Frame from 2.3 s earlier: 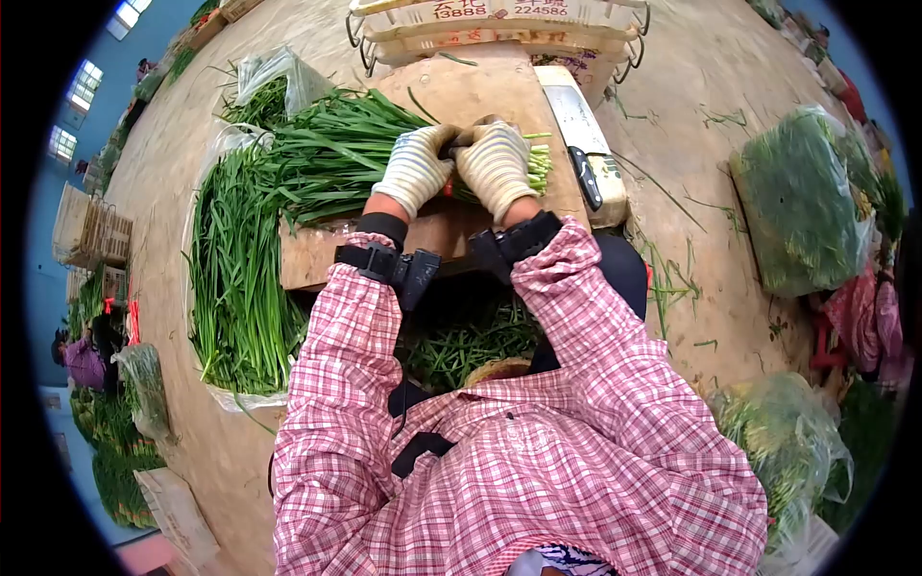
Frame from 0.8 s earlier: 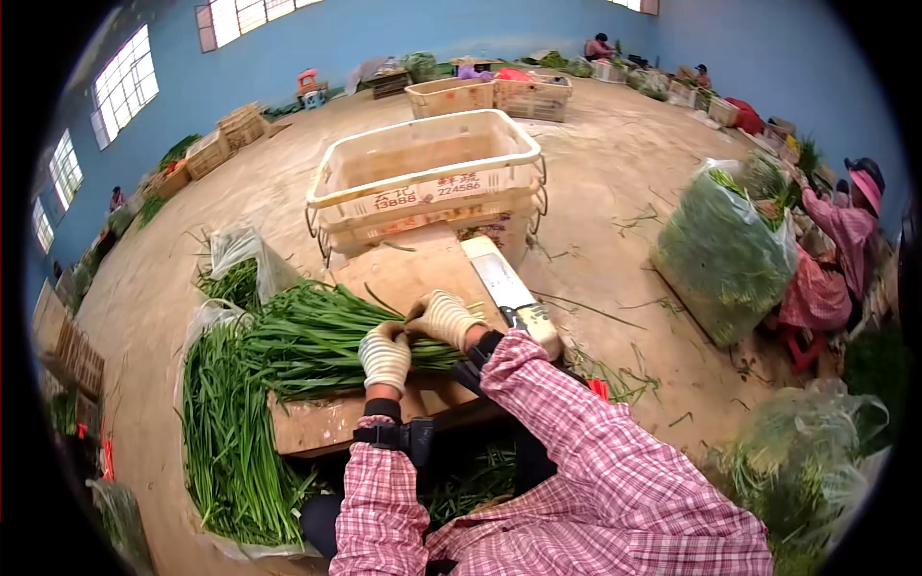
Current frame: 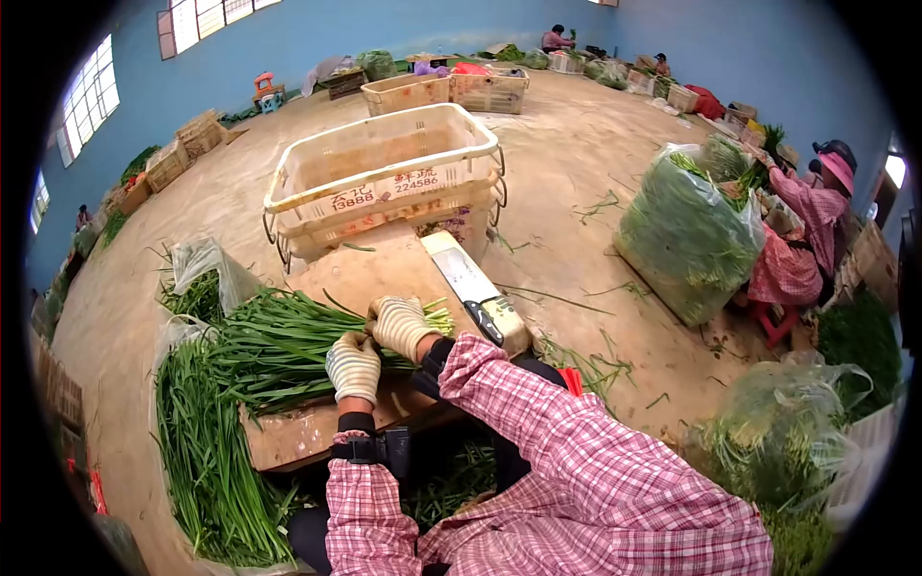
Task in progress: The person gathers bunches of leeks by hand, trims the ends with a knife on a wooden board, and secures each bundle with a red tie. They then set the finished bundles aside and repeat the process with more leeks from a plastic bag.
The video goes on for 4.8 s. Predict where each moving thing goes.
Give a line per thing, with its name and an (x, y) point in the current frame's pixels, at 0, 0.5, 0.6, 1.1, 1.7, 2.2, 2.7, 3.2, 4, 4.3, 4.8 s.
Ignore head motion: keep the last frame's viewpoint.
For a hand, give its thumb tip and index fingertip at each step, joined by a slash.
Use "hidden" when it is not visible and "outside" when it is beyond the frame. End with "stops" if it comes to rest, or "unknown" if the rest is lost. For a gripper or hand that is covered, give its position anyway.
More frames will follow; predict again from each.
large bundle of leeks: (310, 346) (298, 345) (298, 344) (301, 350) (295, 348) (304, 352) (301, 348) (306, 352) (306, 349) (318, 339) (330, 364)
red tie: hidden (376, 348) (379, 352) (375, 358) (368, 365) (367, 338) (366, 343) (368, 346) (370, 352) (384, 346) (379, 352)
single leek stalk: hidden hidden hidden hidden hidden hidden hidden hidden (449, 342) (622, 249) (407, 496)
left hand: (364, 334)/(361, 339) (365, 334)/(356, 332) (366, 329)/(362, 324) (366, 345)/(364, 313) (365, 319)/(362, 299) (366, 338)/(365, 330) (374, 340)/(365, 321) (376, 329)/(377, 321) (373, 348)/(381, 314) (376, 342)/(386, 314) (325, 318)/(319, 256)
right hand: (369, 323)/(375, 320) (378, 334)/(386, 331) (377, 345)/(382, 335) (373, 340)/(376, 338) (373, 341)/(379, 337) (378, 322)/(375, 318) (369, 315)/(366, 310) (409, 337)/(416, 331) (499, 316)/(503, 311) (688, 261)/(692, 259) (496, 341)/(490, 332)

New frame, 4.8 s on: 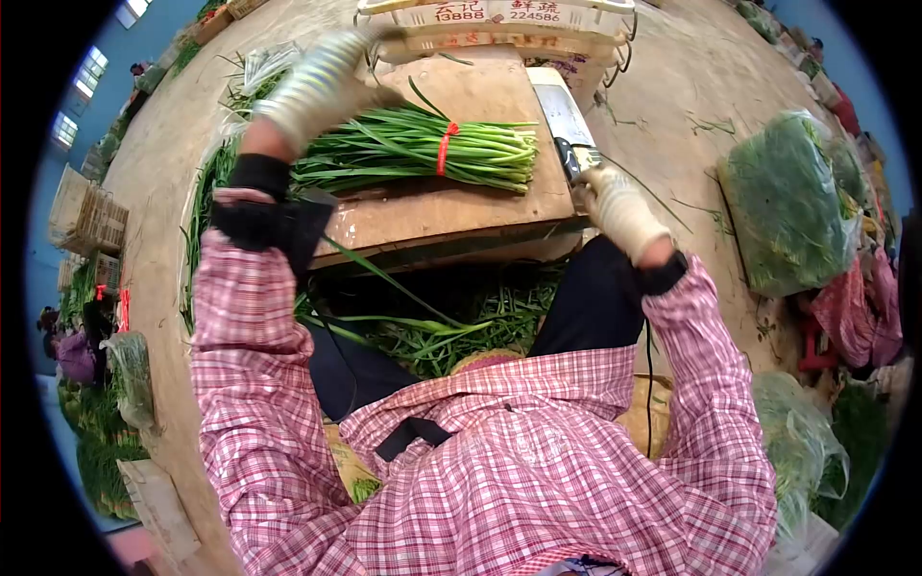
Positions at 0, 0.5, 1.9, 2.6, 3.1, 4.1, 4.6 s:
large bundle of leeks: (382, 148) (381, 138) (363, 159) (367, 157) (354, 156) (354, 157) (345, 159)
black-handled cleaver: (565, 127) (561, 124) (503, 141) (495, 128) (512, 130) (522, 107) hidden
loose leek leaf: (424, 98) (424, 98) (424, 98) (424, 98) (424, 98) (444, 115) (454, 123)
left hand: (391, 95)/(404, 29) (456, 126)/(450, 122) (480, 170)/(466, 138) (483, 169)/(468, 144) (477, 180)/(468, 141) (430, 201)/(436, 127) (429, 200)/(434, 126)
right hand: (579, 189)/(576, 178) (565, 167)/(579, 156) (515, 188)/(523, 199) (495, 168)/(500, 181) (519, 162)/(516, 170) (507, 115)/(496, 100) (490, 105)/(482, 104)

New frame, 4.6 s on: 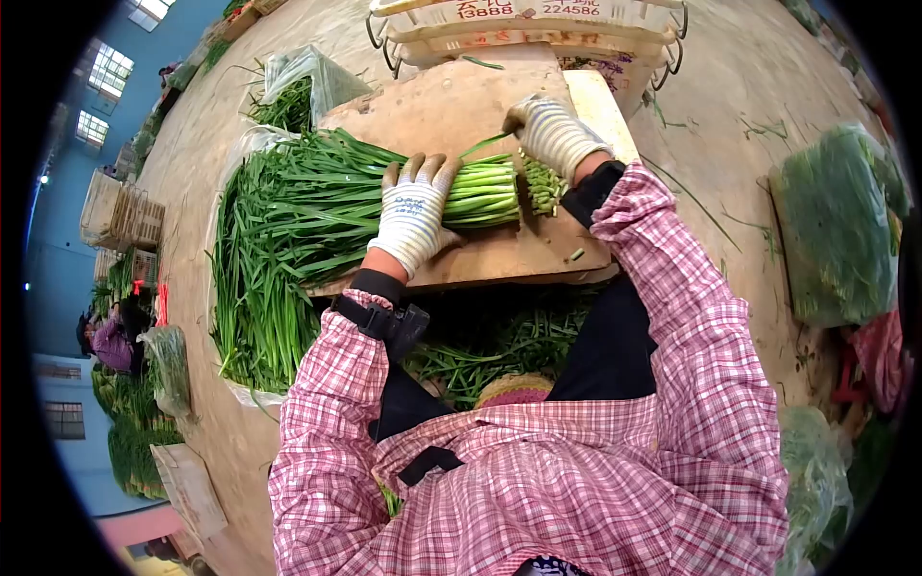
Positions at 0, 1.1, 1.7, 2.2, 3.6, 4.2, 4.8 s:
large bundle of leeks: (360, 194) (325, 204) (452, 229) (429, 230) (275, 542) (393, 522) (363, 528)
red tie: hidden (435, 191) (489, 302) (491, 361) (276, 506) (392, 491) (368, 503)
left hand: (455, 235)/(456, 155) (419, 232)/(391, 161) (434, 276)/(482, 250) (458, 330)/(455, 281) (279, 542)/(269, 523) (386, 506)/(402, 509) (377, 508)/(343, 497)
right hand: (522, 123)/(513, 121) (471, 219)/(441, 147) (529, 308)/(500, 306) (485, 330)/(476, 295) (397, 327)/(402, 293) (519, 202)/(528, 193) (613, 211)/(616, 199)

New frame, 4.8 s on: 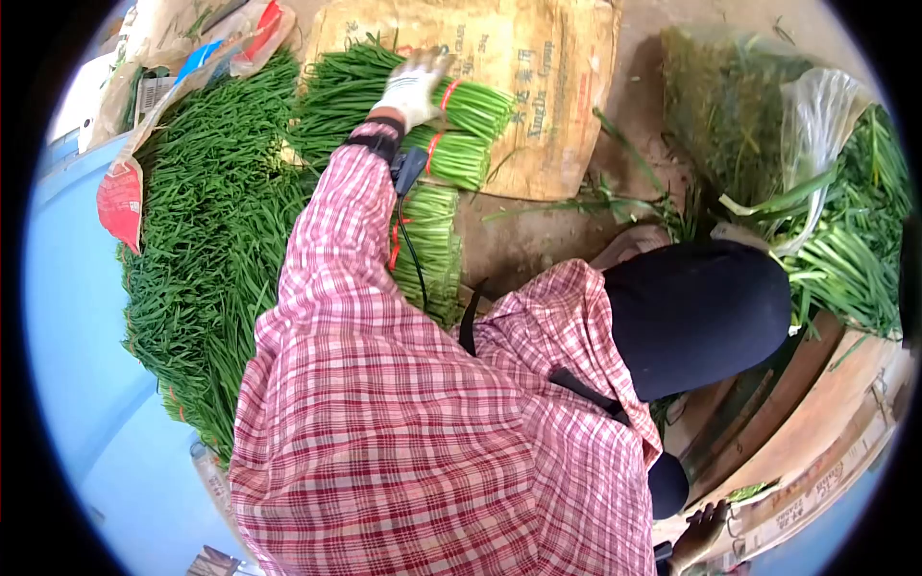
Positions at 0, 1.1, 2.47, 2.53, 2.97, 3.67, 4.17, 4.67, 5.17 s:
black-handled cleaver: (748, 499) (748, 499) (748, 499) (748, 499) (748, 499) (748, 499) (768, 493) (780, 474) (719, 462)
pile of cut leek ends: (761, 487) (761, 487) (761, 487) (761, 487) (761, 487) (761, 487) (761, 487) (765, 483) (709, 443)
red tie: hidden hidden hidden hidden hidden (689, 564) (815, 492) (836, 466) (852, 434)
left hand: (442, 114)/(452, 49) (455, 134)/(480, 85) (812, 475)/(830, 449) (807, 478)/(824, 455) (780, 478)/(792, 462) outside/(702, 561) unknown
right hand: (722, 513)/(724, 499) (683, 530)/(693, 521) (563, 439)/(559, 435) (564, 438)/(560, 434) (559, 429)/(556, 426) outside/(662, 573) (736, 511)/(745, 512) (748, 501)/(754, 501) (702, 508)/(714, 499)

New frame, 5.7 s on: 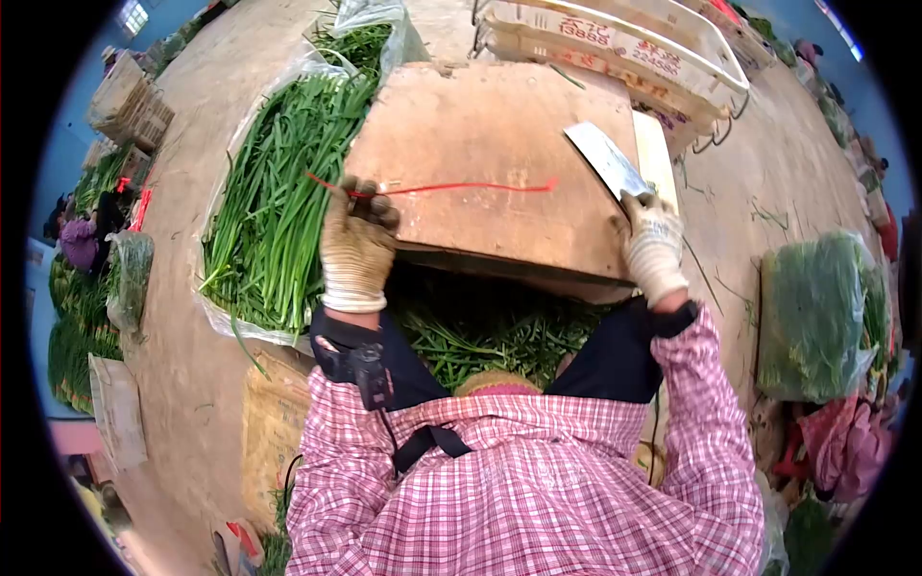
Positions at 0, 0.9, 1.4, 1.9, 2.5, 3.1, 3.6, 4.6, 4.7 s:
red tie: (439, 186) (490, 139) (517, 166) (498, 156) stops
small bunch of leeks: hidden hidden hidden hidden hidden (289, 211) (301, 233) (241, 227) (239, 222)
left hand: (332, 186)/(353, 177) (399, 122)/(406, 118) (416, 130)/(432, 119) (436, 127)/(434, 113) (280, 347)/(282, 357) (318, 329)/(322, 336) (315, 337)/(320, 331) (217, 323)/(191, 317) (219, 312)/(185, 298)
right hand: (613, 217)/(625, 189) (592, 121)/(581, 122) (613, 153)/(601, 155) (559, 145)/(557, 145) (331, 225)/(298, 202) (309, 301)/(249, 288) (303, 307)/(289, 300) (230, 249)/(221, 249) (225, 261)/(213, 263)

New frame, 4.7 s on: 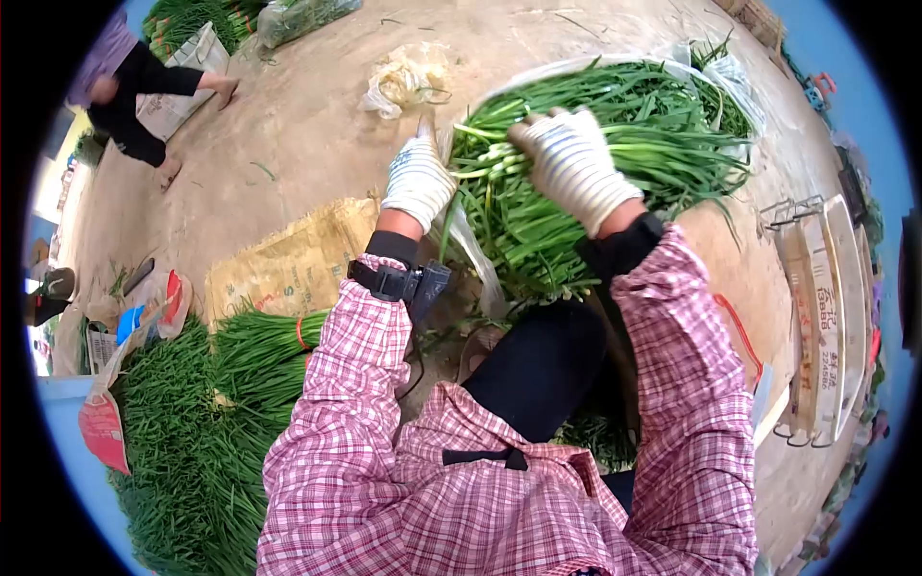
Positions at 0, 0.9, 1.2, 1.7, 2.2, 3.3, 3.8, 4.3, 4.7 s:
small bunch of leeks: (598, 151) (587, 150) (573, 148) (577, 169) (597, 130) (613, 439) (574, 440) (563, 430) (562, 422)
left hand: (445, 164)/(425, 106) (431, 144)/(435, 133) (463, 168)/(451, 143) (463, 166)/(458, 139) (518, 186)/(503, 114) (568, 499)/(586, 443) (506, 480)/(525, 437) (529, 467)/(567, 399) (513, 470)/(541, 408)
right hand: (535, 151)/(518, 133) (535, 143)/(522, 113) (527, 150)/(509, 113) (501, 161)/(482, 132) (575, 123)/(576, 73) (697, 388)/(691, 369) (654, 442)/(659, 426) (624, 419)/(625, 408) (651, 431)/(674, 413)

